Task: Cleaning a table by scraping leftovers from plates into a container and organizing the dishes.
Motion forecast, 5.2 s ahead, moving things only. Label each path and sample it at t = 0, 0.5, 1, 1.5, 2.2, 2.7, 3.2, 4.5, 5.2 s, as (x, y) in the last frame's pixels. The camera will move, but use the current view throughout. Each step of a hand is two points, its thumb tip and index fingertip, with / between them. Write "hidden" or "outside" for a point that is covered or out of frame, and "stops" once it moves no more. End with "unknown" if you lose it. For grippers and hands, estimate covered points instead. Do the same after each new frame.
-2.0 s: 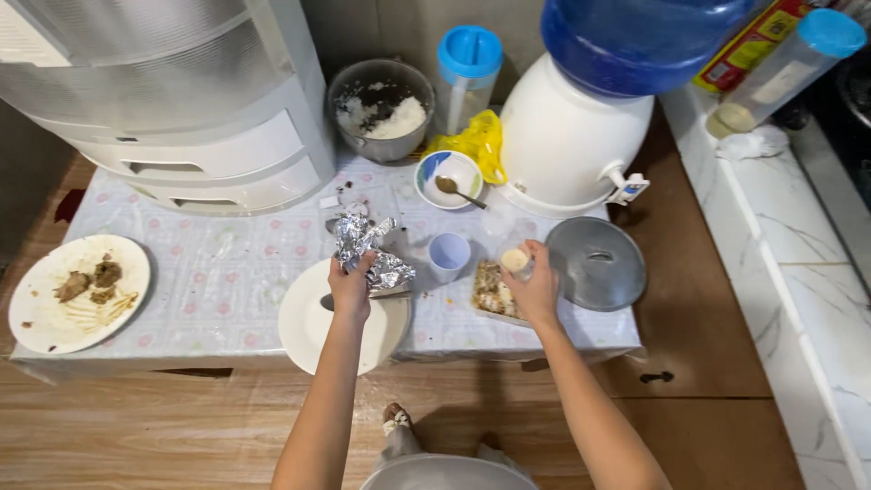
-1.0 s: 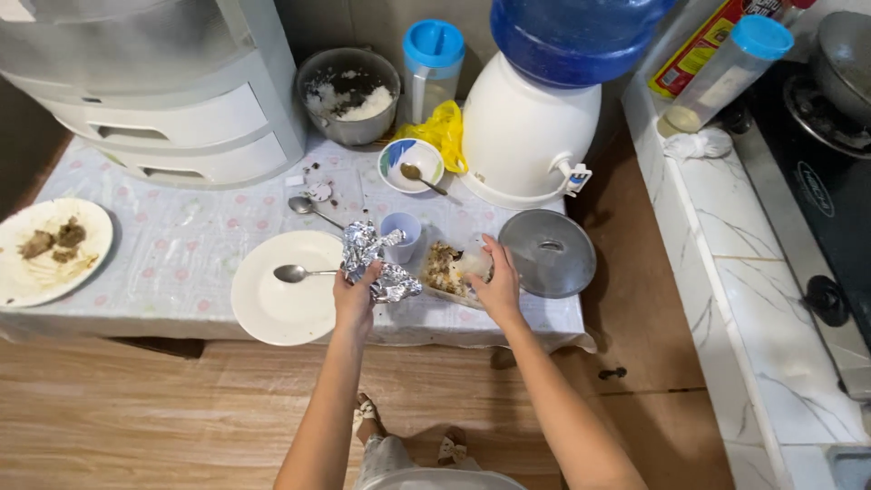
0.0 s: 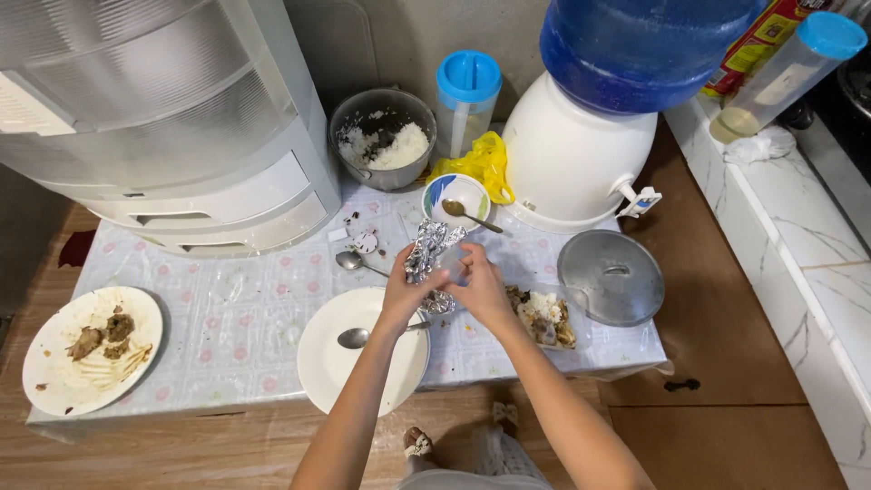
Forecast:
crumpled aluminum foil: (431, 261) (455, 199) (454, 193) (454, 193) (458, 217) (414, 276) (461, 378) (400, 436) (437, 443)
small translucent sauce cup: (452, 267) (459, 199) (458, 190) (456, 189) (461, 212) (420, 273) (465, 368) (404, 426) hidden
yellow plastic bag: (482, 165) (482, 165) (482, 165) (484, 159) (539, 179) (470, 237) (474, 412) (446, 442) (437, 437)
left hand: (444, 275)/(420, 246) (467, 203)/(444, 201) (462, 187)/(441, 194) (458, 186)/(440, 192) (460, 216)/(450, 214) (408, 288)/(418, 263) (455, 384)/(456, 351) (414, 442)/(368, 423) outside/(420, 440)
right hand: (440, 287)/(462, 246) (492, 217)/(487, 195) (484, 207)/(483, 189) (484, 188)/(490, 183) (533, 212)/(533, 202) (499, 257)/(506, 243) (499, 333)/(494, 320) (492, 409)/(477, 407) (499, 410)/(506, 352)

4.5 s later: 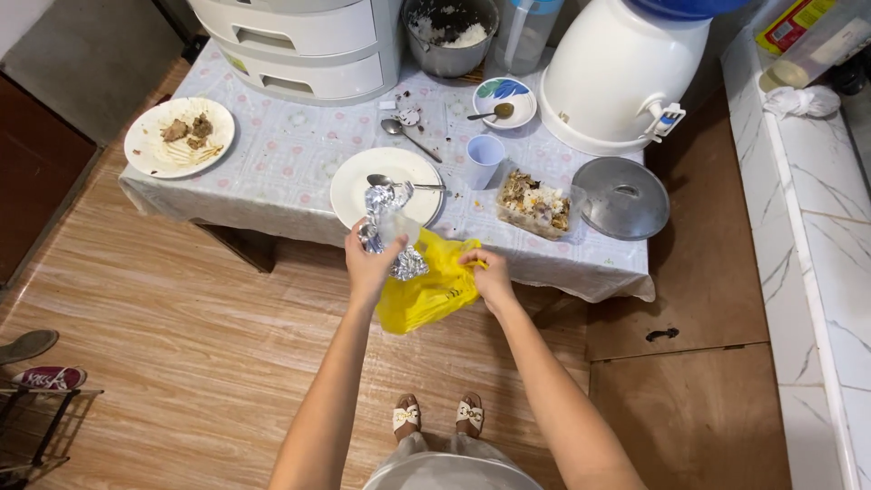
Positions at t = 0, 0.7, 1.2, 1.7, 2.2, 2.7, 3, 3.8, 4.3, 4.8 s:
crumpled aluminum foil: (393, 234) (421, 262) (403, 262) (410, 273) hidden hidden hidden hidden hidden hidden
yellow plastic bag: (429, 283) (422, 259) (423, 263) (412, 276) (403, 274) (377, 268) (366, 267) (371, 164) (376, 158) (361, 148)
left hand: (404, 238)/(371, 219) (411, 304)/(408, 253) (397, 298)/(385, 246) (376, 282)/(379, 251) (394, 256)/(401, 234) (405, 288)/(393, 227) (373, 252)/(362, 230) (377, 131)/(365, 136) (381, 134)/(371, 142) (362, 131)/(362, 133)
right hand: (474, 268)/(462, 261) (480, 253)/(499, 206) (472, 241)/(503, 218) (464, 253)/(467, 235) (398, 300)/(398, 245) (397, 259)/(389, 244) (380, 237)/(379, 224) (419, 142)/(420, 141) (428, 137)/(440, 140) (428, 142)/(433, 131)

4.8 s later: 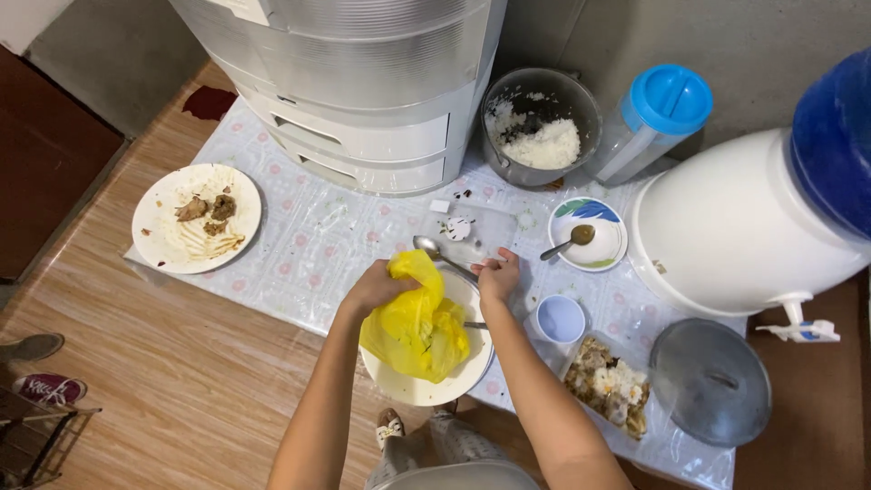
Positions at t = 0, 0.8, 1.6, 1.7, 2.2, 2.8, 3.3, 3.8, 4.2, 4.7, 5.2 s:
yellow plastic bag: (415, 320) (362, 356) (354, 411) (357, 429) outside outside outside outside outside outside outside
clear plastic lid with round label: (459, 229) (417, 270) (381, 377) (380, 397) (410, 458) hidden hidden hidden hidden hidden hidden
left hand: (417, 284)/(416, 276) (338, 344)/(348, 282) (313, 370)/(305, 332) (312, 385)/(305, 350) (281, 455)/(268, 437) outside/(346, 485) outside/(301, 488) outside outside outside outside
right hand: (491, 263)/(499, 250) (473, 304)/(480, 294) (457, 379)/(456, 361) (459, 395)/(453, 379) (490, 440)/(482, 424) (388, 482)/(390, 466) outside outside outside outside outside

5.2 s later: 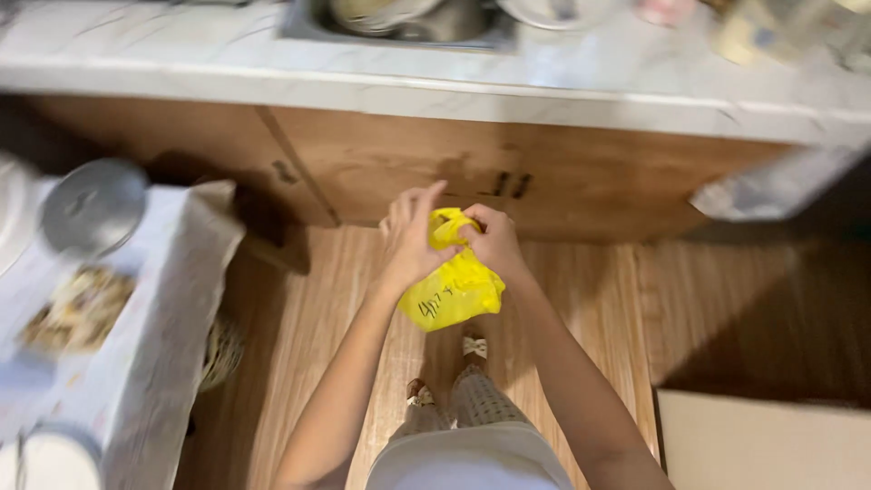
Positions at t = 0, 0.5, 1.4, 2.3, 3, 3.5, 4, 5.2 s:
yellow plastic bag: (450, 276) (664, 217) (827, 147) outside outside outside outside outside
white plastic bag: (776, 188) (776, 188) (776, 188) (776, 188) (766, 128) (788, 123) (730, 145) (754, 143)
left hand: (457, 251)/(441, 183) (649, 205)/(654, 178) (795, 156)/(808, 143) outside outside outside (870, 110)/outside (840, 62)/(833, 48)
right hand: (465, 229)/(462, 221) (689, 179)/(683, 173) (852, 151)/outside outside outside outside outside outside

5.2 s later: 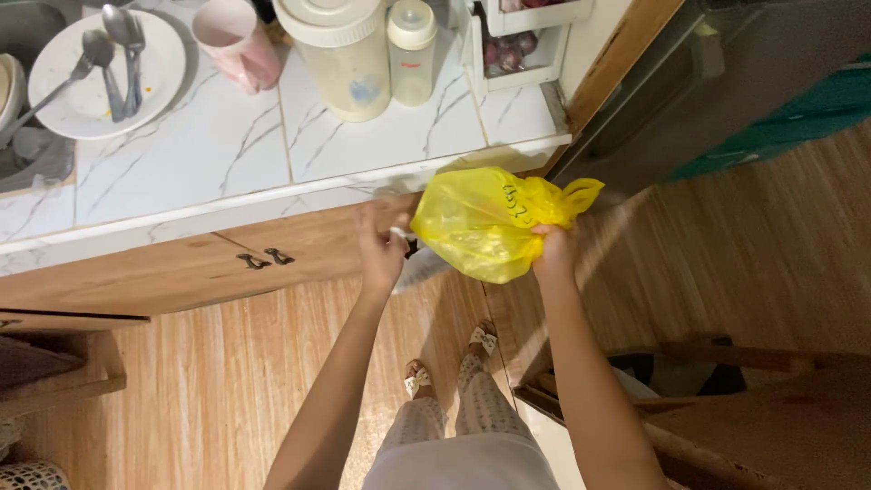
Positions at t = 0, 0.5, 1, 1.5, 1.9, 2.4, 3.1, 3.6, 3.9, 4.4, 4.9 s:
yellow plastic bag: (490, 222) (460, 246) (428, 267) (446, 258) (419, 292) (398, 266) (382, 259) (402, 267) (423, 261) (446, 288) (511, 259)
white plastic bag: (418, 263) (390, 294) (395, 269) (426, 271) (394, 310) (405, 266) (388, 278) (409, 278) (423, 279) (471, 301) (530, 281)
left hand: (403, 218)/(391, 204) (401, 253)/(350, 202) (431, 257)/(364, 179) (448, 285)/(394, 182) (404, 257)/(343, 192) (414, 293)/(412, 252) (380, 261)/(345, 247) (402, 258)/(366, 248) (407, 243)/(398, 209) (486, 257)/(486, 192) (516, 241)/(521, 217)
right hand: (536, 229)/(548, 196) (496, 225)/(490, 206) (427, 242)/(422, 231) (397, 266)/(404, 261) (409, 261)/(414, 229) (438, 233)/(430, 239) (445, 261)/(410, 230) (448, 248)/(440, 245) (458, 229)/(453, 226) (473, 262)/(476, 229) (536, 223)/(545, 201)

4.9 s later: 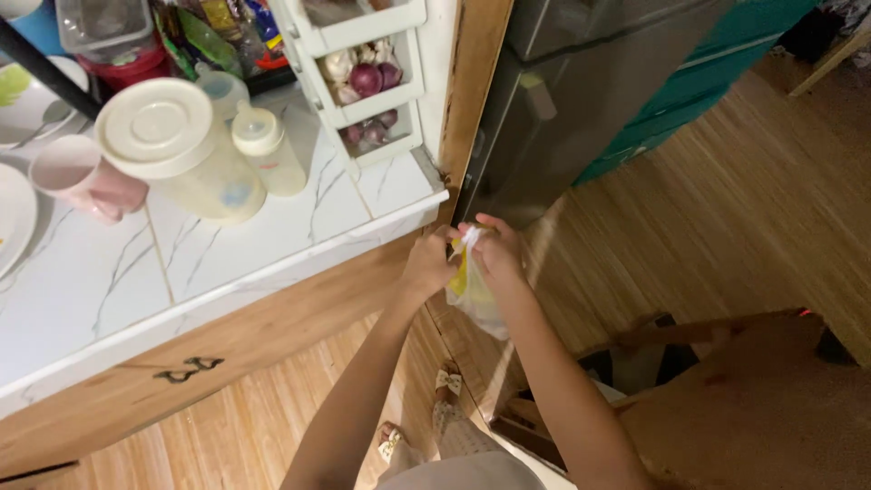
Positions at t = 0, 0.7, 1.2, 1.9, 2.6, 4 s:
yellow plastic bag: (461, 275) (469, 233) (464, 250) (472, 240) (481, 239) hidden
white plastic bag: (480, 289) (473, 254) (460, 270) (468, 261) (470, 264) hidden
left hand: (460, 256)/(459, 234) (454, 176)/(444, 174) (449, 179)/(430, 168) (465, 198)/(447, 167) (470, 185)/(465, 173) outside
right hand: (476, 238)/(479, 217) (455, 166)/(455, 158) (454, 180)/(456, 177) (475, 181)/(475, 172) (476, 178)/(478, 175) outside

